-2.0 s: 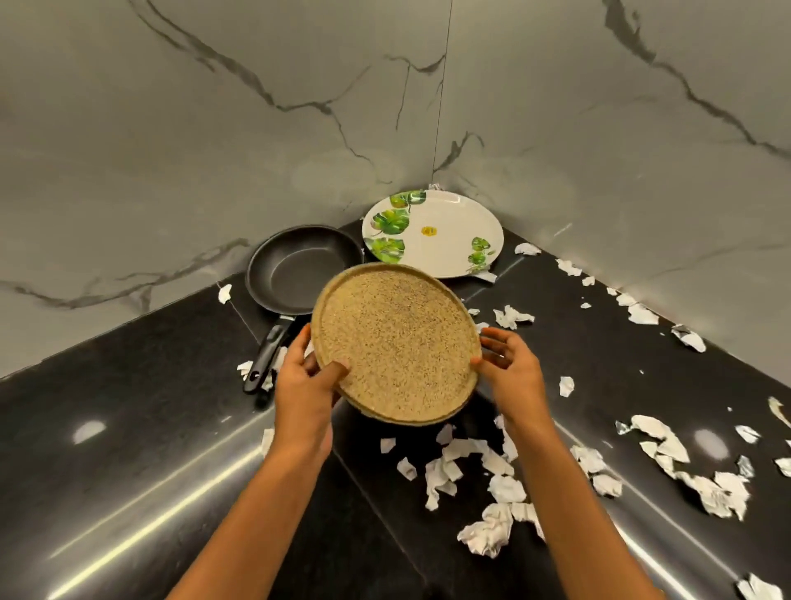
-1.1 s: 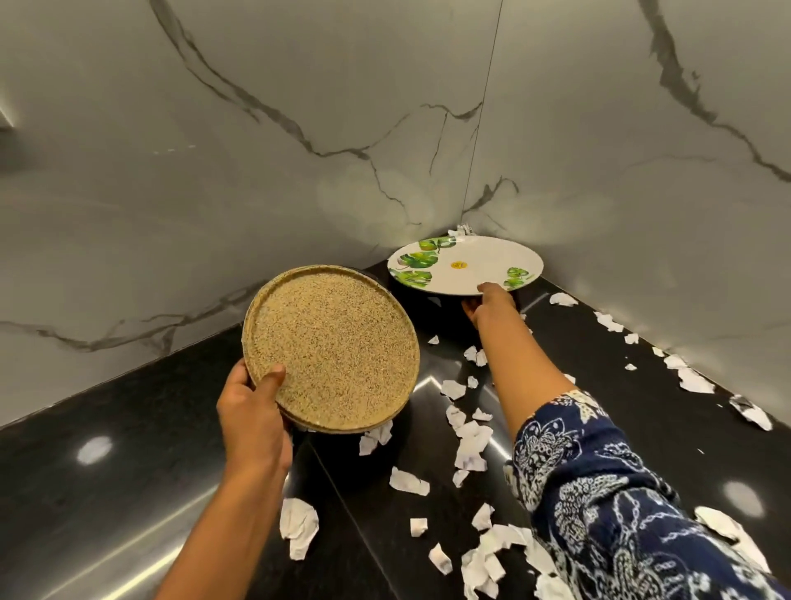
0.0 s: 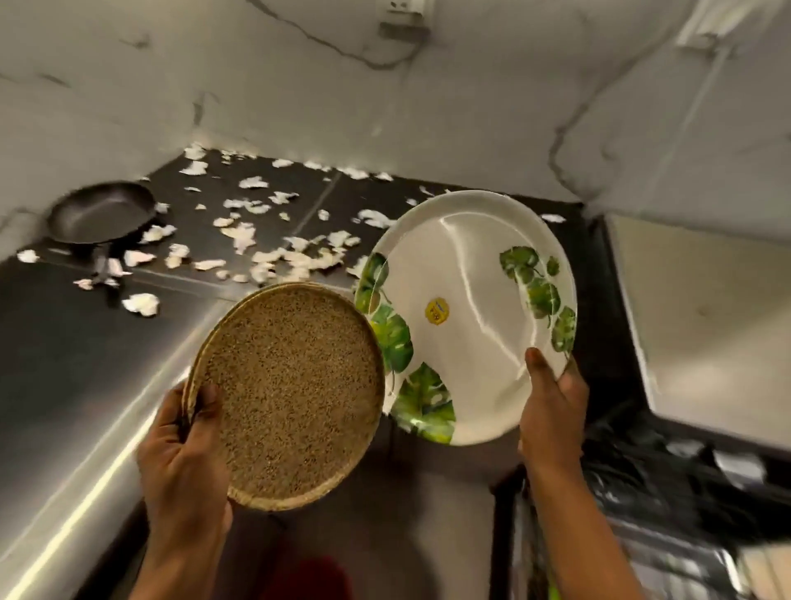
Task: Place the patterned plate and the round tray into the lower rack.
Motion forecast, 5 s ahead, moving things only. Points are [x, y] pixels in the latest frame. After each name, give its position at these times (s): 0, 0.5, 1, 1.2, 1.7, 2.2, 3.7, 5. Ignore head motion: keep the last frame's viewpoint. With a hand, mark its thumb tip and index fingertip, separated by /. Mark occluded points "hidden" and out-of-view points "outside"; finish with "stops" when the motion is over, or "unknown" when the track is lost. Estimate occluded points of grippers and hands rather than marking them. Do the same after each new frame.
round tan speckled tray: [285, 395] [627, 598] outside outside outside outside outside outside
white plate with green leaf pattern: [466, 317] outside outside outside outside outside [762, 572] [762, 572]
left hand: [209, 384]/[222, 373] [602, 584]/[613, 565] outside outside outside [714, 599]/[723, 597] outside outside
right hand: [531, 347]/[537, 325] outside outside outside outside outside outside outside

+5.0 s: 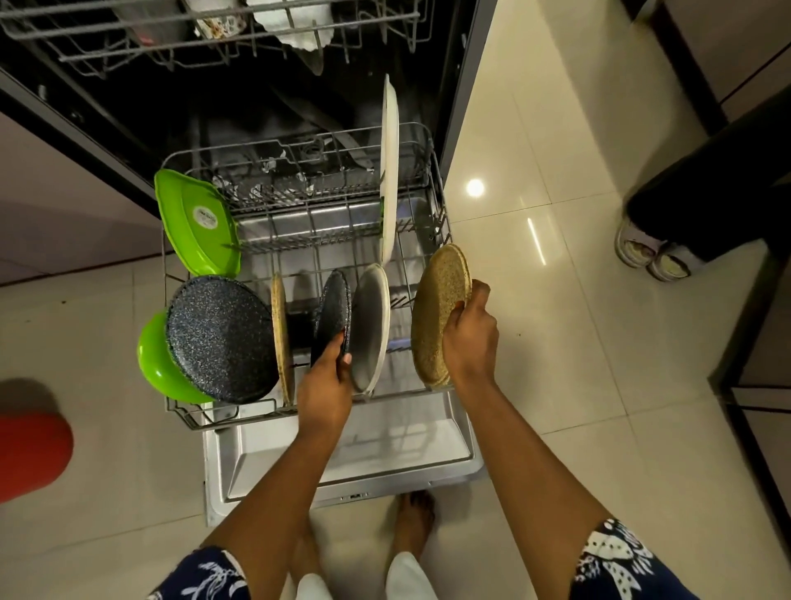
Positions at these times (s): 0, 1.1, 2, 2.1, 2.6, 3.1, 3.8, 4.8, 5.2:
round tan speckled tray: [440, 314] [432, 320] [398, 91] stops
lower wire dishwasher rack: [315, 266] [315, 266] [315, 266] [315, 266] [299, 259] [296, 200] [291, 130] [297, 113] [330, 105]
left hand: [345, 353]/[337, 330] [343, 359]/[336, 338] [256, 457]/[265, 446] [229, 447]/[247, 441] [215, 412]/[254, 410] [214, 333]/[253, 336] [205, 215]/[244, 234] [186, 155]/[231, 177] [222, 304]/[247, 310]
right hand: [464, 304]/[473, 286] [435, 279]/[446, 264] [425, 409]/[420, 407] [422, 402]/[412, 404] [412, 388]/[404, 380] [406, 323]/[398, 315] [390, 215]/[382, 216] [371, 158]/[368, 166] [384, 313]/[377, 313]

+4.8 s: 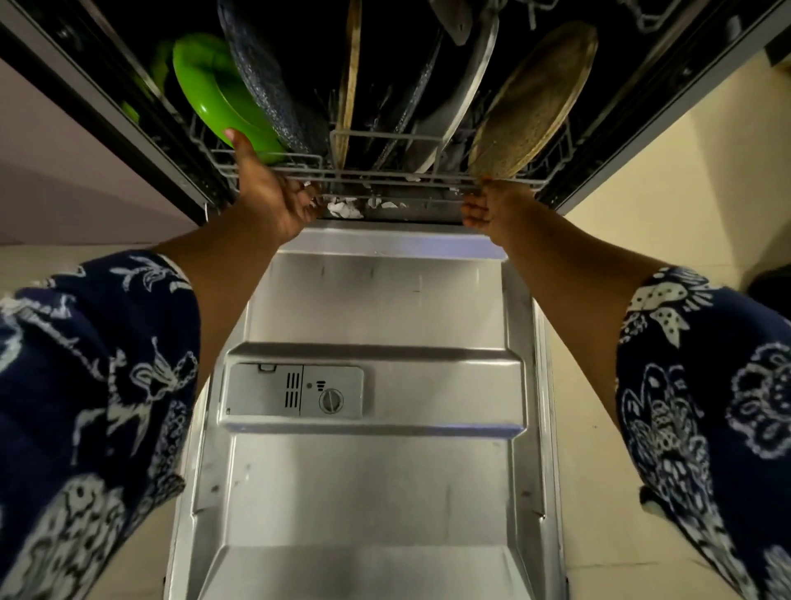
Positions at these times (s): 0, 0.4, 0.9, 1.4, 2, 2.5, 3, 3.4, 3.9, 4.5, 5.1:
lower wire dishwasher rack: [386, 99] [399, 98] [399, 98] [399, 98] [399, 98] [399, 98] [399, 98] [399, 98] [399, 98] [381, 102] [372, 230]
stainless steel dishwasher door: [373, 414] [373, 414] [376, 413] [370, 453] [421, 442] [347, 182] [377, 483] [378, 416] [377, 428] stops
left hand: [229, 129]/[282, 169] [241, 369]/[275, 374] outside outside unknown
right hand: [482, 179]/[469, 187] [476, 416]/[462, 410] outside outside unknown

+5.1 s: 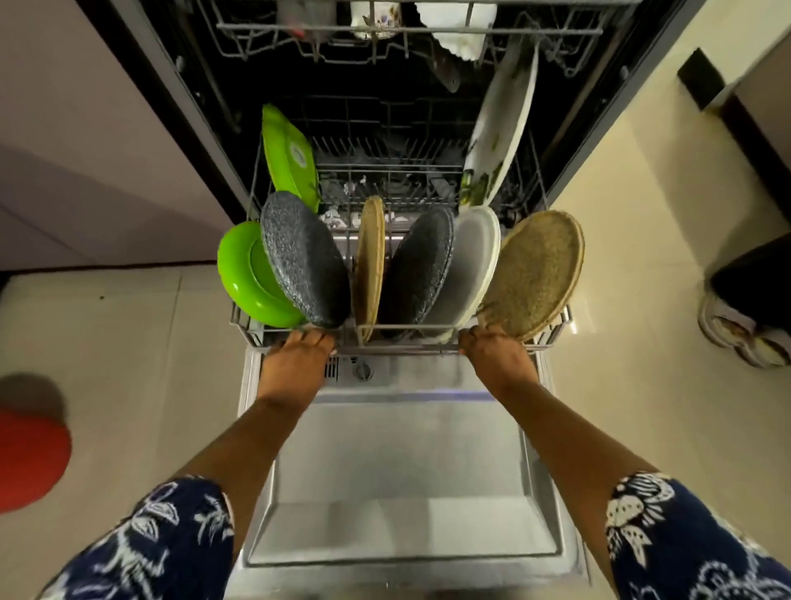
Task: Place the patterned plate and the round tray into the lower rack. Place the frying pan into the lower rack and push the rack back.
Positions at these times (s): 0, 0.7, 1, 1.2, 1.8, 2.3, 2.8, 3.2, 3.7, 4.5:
lower wire dishwasher rack: [398, 216] [399, 251] stops
left hand: [319, 356]/[324, 346] outside unknown
right hand: [478, 345]/[464, 336] [181, 385]/[228, 367] unknown

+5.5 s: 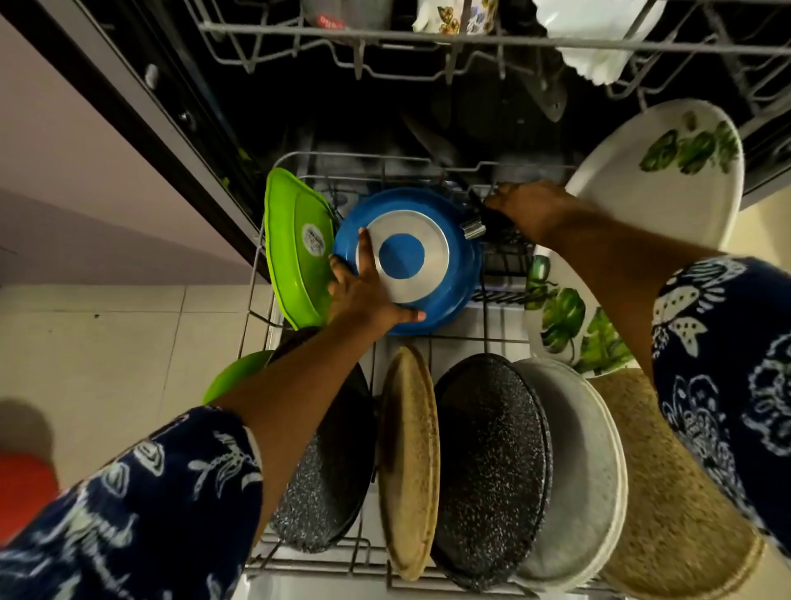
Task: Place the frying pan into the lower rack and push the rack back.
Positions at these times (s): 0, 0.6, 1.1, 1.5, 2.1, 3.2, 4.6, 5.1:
blue and black frying pan: [407, 260] [408, 267] [412, 283] [412, 286] [428, 297] [428, 297] hidden hidden
lower wire dishwasher rack: [457, 340] [457, 340] [457, 340] [457, 340] [457, 340] [445, 275] [444, 147] [432, 172]
left hand: [425, 314]/[360, 226] [422, 323]/[382, 222] [416, 343]/[383, 239] [413, 331]/[385, 239] [390, 437]/[377, 385] [301, 499]/[354, 478] [320, 187]/[360, 217] [339, 430]/[366, 432]
right hand: [509, 217]/[486, 193] [498, 248]/[484, 201] [458, 244]/[452, 229] [480, 263]/[459, 199] [557, 451]/[535, 412] [583, 522]/[564, 506] [549, 243]/[539, 241] [551, 473]/[534, 467]

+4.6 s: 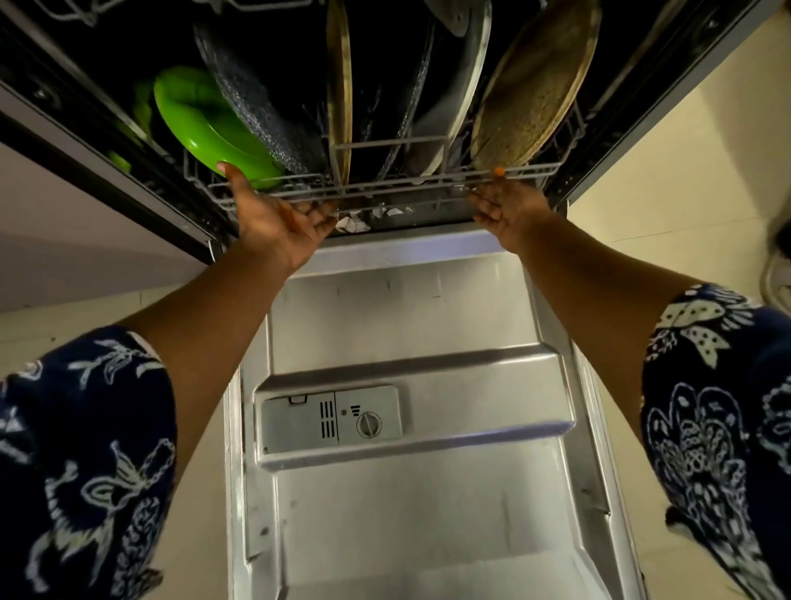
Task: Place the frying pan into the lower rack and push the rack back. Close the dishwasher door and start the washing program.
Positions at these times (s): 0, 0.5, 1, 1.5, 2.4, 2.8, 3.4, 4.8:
lower wire dishwasher rack: [383, 99] [378, 129] [378, 129] hidden hidden hidden hidden hidden
stainless steel dishwasher door: [420, 421] [420, 421] [420, 421] [417, 478] [513, 240] outside hidden hidden
left hand: [230, 155]/[291, 185] [299, 404]/[331, 402] outside outside unknown
right hand: [490, 179]/[483, 179] [518, 408]/[501, 405] outside outside unknown

